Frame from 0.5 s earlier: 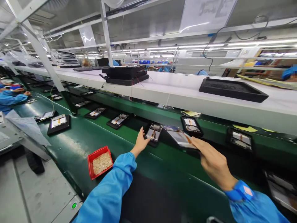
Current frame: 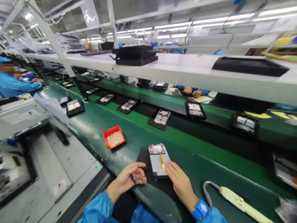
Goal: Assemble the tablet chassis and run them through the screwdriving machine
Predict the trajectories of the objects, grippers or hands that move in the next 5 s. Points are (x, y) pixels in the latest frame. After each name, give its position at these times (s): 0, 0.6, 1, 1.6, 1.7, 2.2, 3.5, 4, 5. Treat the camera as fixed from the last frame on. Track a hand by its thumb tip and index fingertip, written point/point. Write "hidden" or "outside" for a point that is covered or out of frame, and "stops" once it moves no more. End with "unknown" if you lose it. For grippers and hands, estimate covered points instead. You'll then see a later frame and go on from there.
open tablet chassis: (159, 160) (154, 160) (154, 160) (154, 160) (154, 160) (154, 160) (154, 160) (156, 161) (98, 184)
small black component: (135, 180) (144, 174) (145, 173) (144, 176) (143, 178) (160, 177) (161, 179) hidden hidden
left hand: (139, 163)/(145, 164) (141, 168)/(142, 169) (142, 179)/(146, 179) (140, 182)/(144, 183) (140, 181)/(144, 183) (113, 136)/(113, 137) (151, 192)/(156, 182) (143, 178)/(144, 173) (88, 205)/(97, 204)
right hand: (174, 175)/(165, 166) (145, 176)/(146, 176) (146, 178)/(147, 183) (143, 181)/(144, 185) (143, 181)/(145, 186) (165, 179)/(165, 180) (167, 188)/(159, 182) (172, 181)/(167, 175) unknown

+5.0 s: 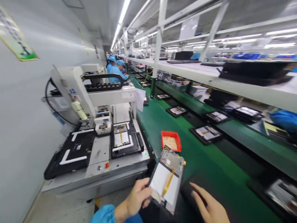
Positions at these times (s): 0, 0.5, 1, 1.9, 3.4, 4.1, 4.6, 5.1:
open tablet chassis: (167, 180) (97, 161) (109, 140) (122, 136) stops
open tablet chassis: (207, 133) (207, 133) (207, 133) (207, 133) (232, 147) outside (221, 207) (218, 207)
open tablet chassis: (121, 136) (120, 129) (126, 113) (178, 154) hidden hidden outside outside
small black component: hidden hidden hidden hidden hidden hidden (198, 200) (211, 208)
left hand: (154, 189)/(155, 193) (90, 175)/(95, 177) (104, 149)/(104, 152) (130, 160)/(135, 156) unknown

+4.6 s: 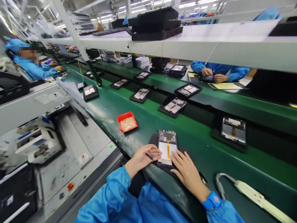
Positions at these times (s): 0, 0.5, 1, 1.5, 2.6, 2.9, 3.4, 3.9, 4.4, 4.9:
open tablet chassis: (71, 146) (71, 146) (71, 146) (71, 146) (71, 146) (71, 146) (71, 146) (71, 146) (71, 146) (67, 141)
open tablet chassis: (167, 147) (166, 148) (166, 148) (166, 148) (166, 148) (166, 148) (166, 148) (167, 149) (104, 160) (4, 214)
small black component: (150, 155) (159, 154) (156, 157) (153, 158) (169, 164) (168, 164) hidden hidden hidden hidden
left hand: (153, 146)/(156, 148) (154, 152)/(156, 152) (153, 161)/(156, 162) (150, 163)/(153, 164) (127, 127)/(129, 128) (143, 155)/(149, 153) (160, 173)/(167, 167) (158, 159)/(157, 156) (100, 175)/(101, 184) outside
right hand: (175, 165)/(170, 156) (160, 158)/(160, 158) (158, 160)/(156, 165) (153, 161)/(153, 164) (172, 169)/(168, 168) (171, 170)/(166, 169) (178, 172)/(170, 165) (182, 169)/(177, 163) (141, 145)/(140, 143) (56, 149)/(54, 143)

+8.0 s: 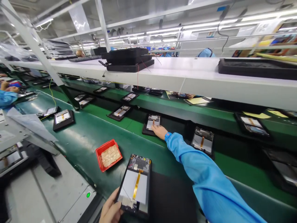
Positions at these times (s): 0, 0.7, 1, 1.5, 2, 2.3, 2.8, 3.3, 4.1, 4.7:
open tablet chassis: (136, 184) (160, 130) stops
open tablet chassis: (153, 122) (168, 109) (174, 142) (154, 192) (152, 195) stops
small black component: hidden hidden hidden outside (143, 215) (141, 217) (140, 217) (158, 219) (160, 222) hidden
right hand: (154, 130)/(152, 126) (187, 116)/(178, 111) (203, 157)/(191, 147) outside/(159, 215) (143, 219)/outside (143, 220)/outside (140, 222)/outside outside/(164, 222) outside outside/(164, 218)

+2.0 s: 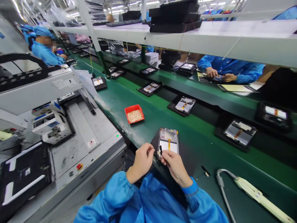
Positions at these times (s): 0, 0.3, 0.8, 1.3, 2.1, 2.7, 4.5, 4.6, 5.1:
open tablet chassis: (87, 131) (87, 131) (87, 131) (87, 131) (87, 131) (87, 131) (86, 115) (92, 111) (125, 107)
open tablet chassis: (168, 142) (168, 142) (168, 142) (168, 142) (168, 142) (168, 142) (61, 140) (71, 130) (77, 130)
small black component: (161, 151) (160, 150) (158, 151) (170, 157) (170, 161) hidden hidden hidden hidden
left hand: (156, 149)/(157, 149) (157, 154)/(161, 156) (155, 155)/(160, 157) unknown
right hand: (161, 152)/(161, 156) (161, 151)/(159, 157) (158, 153)/(158, 158) (175, 160)/(175, 160) (173, 167)/(168, 165) (181, 169)/(174, 161) (83, 108)/(84, 108) (92, 105)/(93, 101) (123, 99)/(126, 92)

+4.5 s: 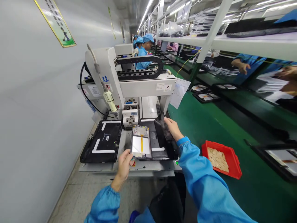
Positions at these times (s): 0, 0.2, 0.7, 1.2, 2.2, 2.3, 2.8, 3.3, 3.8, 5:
open tablet chassis: (161, 126) (170, 127) (241, 163) outside outside outside outside stops
open tablet chassis: (141, 142) (149, 136) (153, 139) (153, 139) (153, 139) (153, 139) hidden hidden hidden hidden
left hand: (134, 152)/(134, 154) (142, 142)/(141, 145) (142, 155)/(149, 148) (177, 177)/(182, 173) outside outside outside outside outside outside
right hand: (164, 119)/(162, 118) (176, 122)/(176, 117) (251, 154)/(254, 143) outside outside outside unknown

